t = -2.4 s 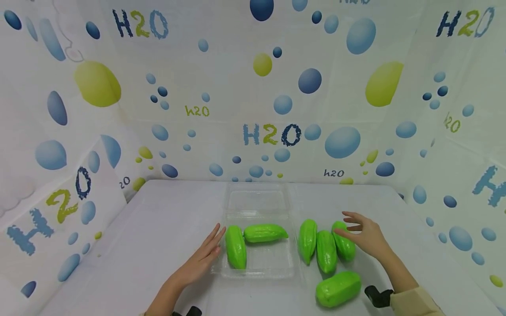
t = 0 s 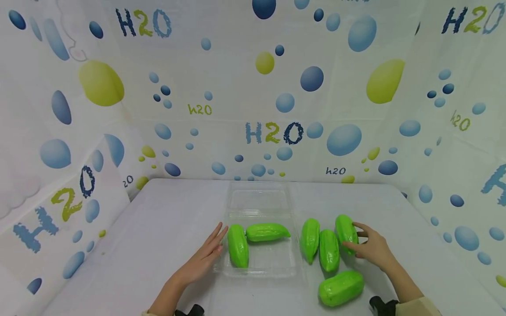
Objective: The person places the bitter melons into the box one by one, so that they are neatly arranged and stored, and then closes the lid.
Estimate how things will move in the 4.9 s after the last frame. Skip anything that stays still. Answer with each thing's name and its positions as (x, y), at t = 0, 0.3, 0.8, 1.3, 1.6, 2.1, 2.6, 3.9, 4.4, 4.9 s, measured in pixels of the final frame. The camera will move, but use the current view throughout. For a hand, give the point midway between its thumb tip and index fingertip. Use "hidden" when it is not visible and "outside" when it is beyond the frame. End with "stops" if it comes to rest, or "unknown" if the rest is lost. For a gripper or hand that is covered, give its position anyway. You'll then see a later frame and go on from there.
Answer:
green bitter melon: (346, 234) (345, 230) (339, 225) (327, 218) (320, 217) (310, 214) (302, 213) (280, 221) (273, 230) (270, 238)
right hand: (341, 233) (340, 229) (334, 223) (323, 218) (316, 217) (306, 214) (297, 213) (276, 222) (270, 230) (267, 240)

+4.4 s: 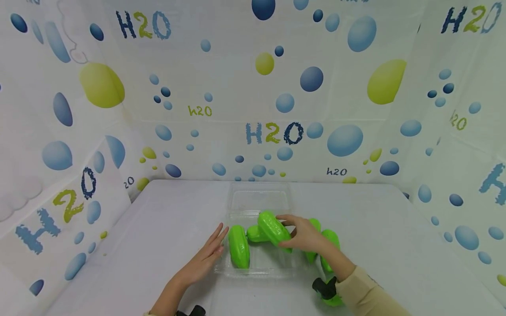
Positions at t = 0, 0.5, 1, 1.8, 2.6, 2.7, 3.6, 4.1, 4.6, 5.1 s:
green bitter melon: (274, 230) (270, 238) (270, 248) stops
right hand: (270, 231) (268, 241) (267, 248) (271, 245) (272, 241) (271, 240) (271, 222) (281, 219) (300, 218) (316, 222)

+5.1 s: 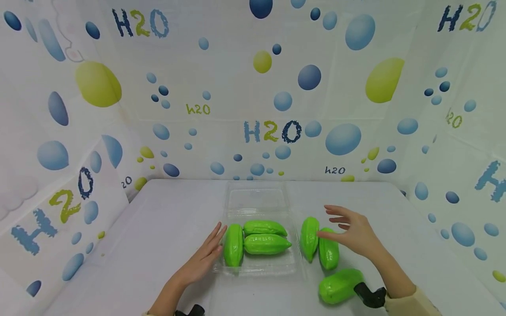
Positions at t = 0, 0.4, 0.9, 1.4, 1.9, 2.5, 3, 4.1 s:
right hand: (314, 220) (324, 223) (335, 224) (341, 229) (341, 241) (340, 251) (339, 263) (338, 275)

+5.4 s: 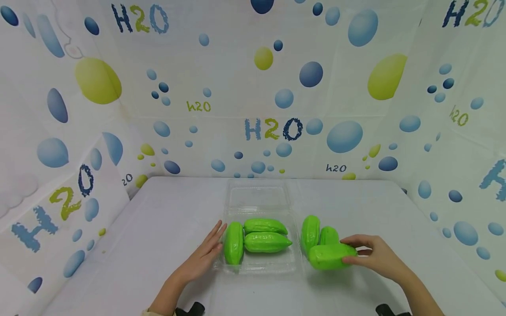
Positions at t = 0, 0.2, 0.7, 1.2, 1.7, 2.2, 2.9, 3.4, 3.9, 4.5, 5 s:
plump green bitter melon: (333, 256) (330, 253) (320, 248) (311, 247) (299, 244) (286, 246) (273, 246) (268, 250) (267, 252) stops
right hand: (336, 250) (333, 247) (324, 242) (313, 241) (300, 239) (288, 241) (274, 242) (268, 246) (266, 248) (264, 253) (264, 254)

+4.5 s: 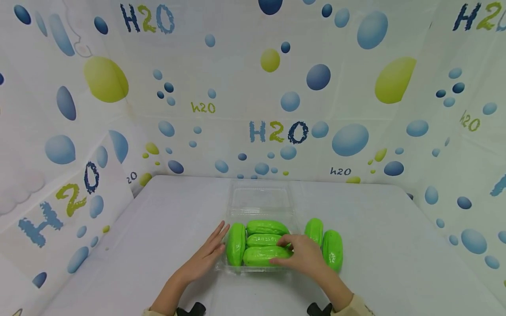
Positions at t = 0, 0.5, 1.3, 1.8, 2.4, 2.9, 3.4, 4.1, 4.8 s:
right hand: (267, 255) (267, 256) (267, 250) (271, 240) (286, 232) (300, 229) (314, 230) (323, 235) (324, 240)

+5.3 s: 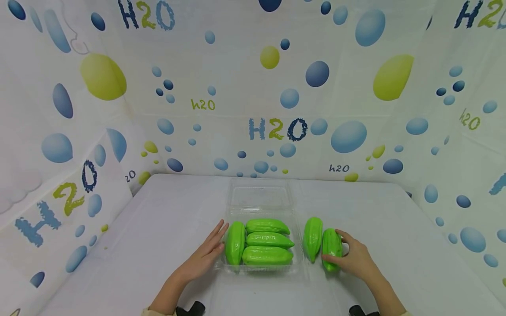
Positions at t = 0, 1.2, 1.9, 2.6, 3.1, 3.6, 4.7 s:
green bitter melon: (332, 250) (334, 243) (324, 235) (304, 234) (289, 234) (274, 233) (247, 234)
right hand: (323, 243) (325, 237) (315, 228) (294, 227) (280, 228) (264, 227) (238, 225)

